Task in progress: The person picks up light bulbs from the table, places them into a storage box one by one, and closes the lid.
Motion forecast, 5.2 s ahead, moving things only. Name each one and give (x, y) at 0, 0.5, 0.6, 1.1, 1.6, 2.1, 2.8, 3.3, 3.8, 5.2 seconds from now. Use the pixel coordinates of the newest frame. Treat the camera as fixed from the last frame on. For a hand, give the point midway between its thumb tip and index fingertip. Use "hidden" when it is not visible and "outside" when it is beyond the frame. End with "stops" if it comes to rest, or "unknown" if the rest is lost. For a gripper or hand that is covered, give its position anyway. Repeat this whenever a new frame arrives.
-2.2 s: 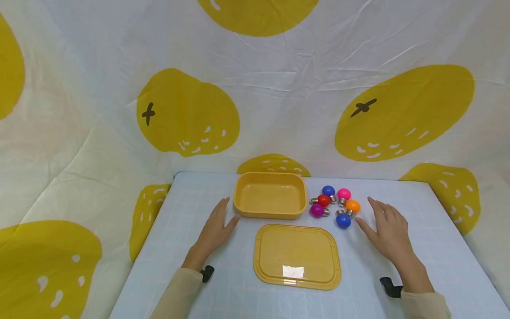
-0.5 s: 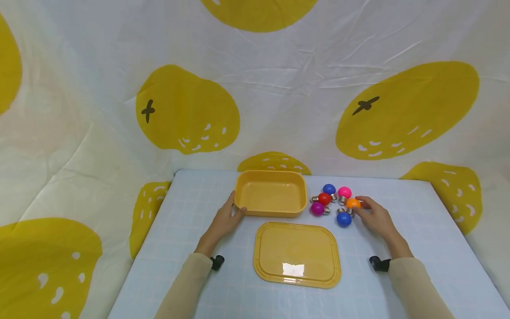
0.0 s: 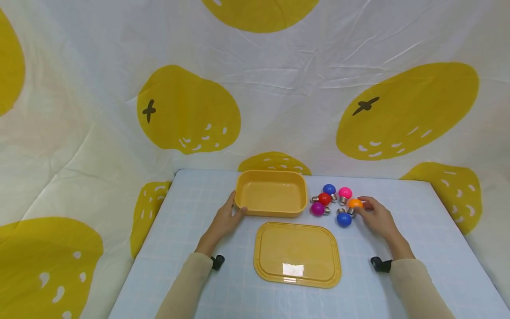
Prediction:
orange light bulb: (354, 206) (357, 201) (355, 200) (345, 193) (327, 188) (309, 184) (282, 176) (268, 177) (264, 177) (264, 192)
right hand: (358, 204) (360, 199) (359, 198) (349, 192) (330, 187) (309, 183) (281, 174) (267, 174) (263, 175) (297, 181)

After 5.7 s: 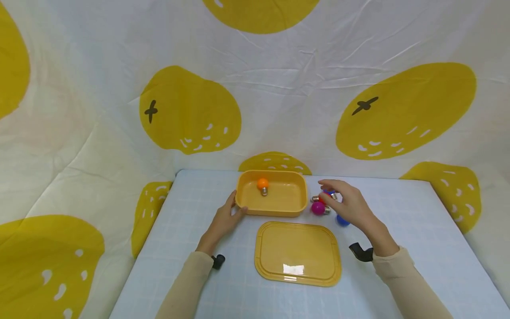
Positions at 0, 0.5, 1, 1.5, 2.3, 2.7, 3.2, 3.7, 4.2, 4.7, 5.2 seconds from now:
blue light bulb: (343, 220) (343, 220) (343, 220) (344, 217) (344, 217) (344, 217) (344, 217) (343, 213) (340, 208) (337, 200) (329, 192)
right hand: (321, 191) (345, 201) (351, 213) (347, 216) (346, 218) (346, 218) (346, 218) (346, 214) (342, 210) (339, 202) (331, 194)

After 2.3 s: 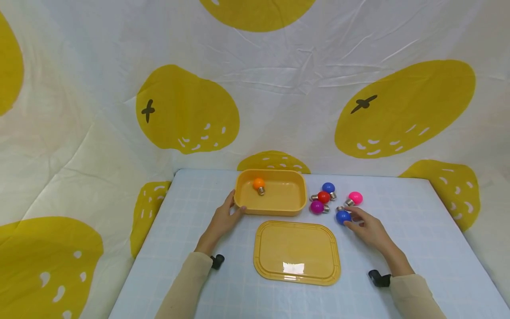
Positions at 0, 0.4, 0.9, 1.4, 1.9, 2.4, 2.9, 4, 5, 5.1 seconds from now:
blue light bulb: (343, 216) (343, 216) (343, 216) (342, 212) (339, 207) (335, 199) (327, 192) (288, 177) (272, 180) (271, 180)
right hand: (345, 217) (345, 217) (345, 217) (345, 213) (341, 208) (338, 201) (330, 193) (288, 177) (271, 180) (271, 180)

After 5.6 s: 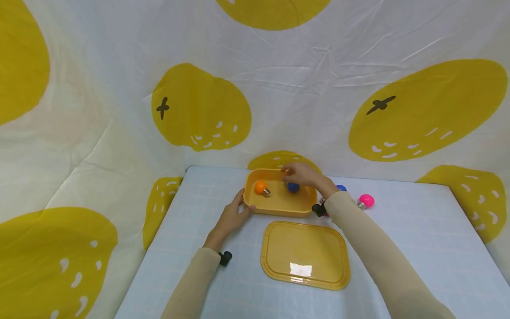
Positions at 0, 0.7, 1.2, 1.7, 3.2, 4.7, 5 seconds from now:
right hand: (282, 177) (299, 175) (315, 180) (336, 184) (379, 192) (371, 201) (370, 201)

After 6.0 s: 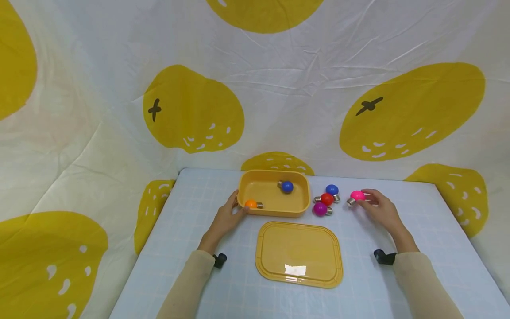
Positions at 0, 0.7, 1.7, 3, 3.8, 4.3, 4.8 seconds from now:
pink light bulb: (356, 197) (347, 190) (326, 180) (281, 177) (272, 177) (272, 186) (272, 186)
right hand: (361, 196) (352, 190) (329, 180) (281, 175) (272, 175) (274, 174) (289, 176)

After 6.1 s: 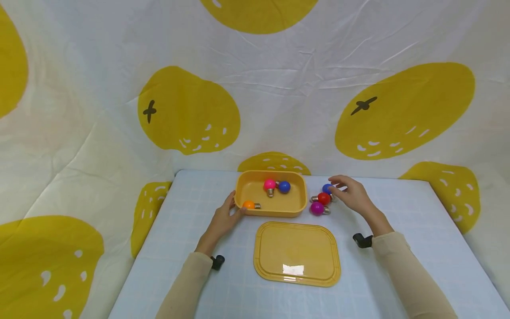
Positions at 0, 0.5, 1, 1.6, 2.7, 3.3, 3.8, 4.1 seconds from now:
blue light bulb: (328, 190) (328, 190) (328, 190) (328, 190) (332, 187) (323, 180) (313, 176) (306, 173)
right hand: (331, 185) (335, 184) (334, 185) (331, 187) (336, 185) (326, 176) (315, 173) (307, 170)

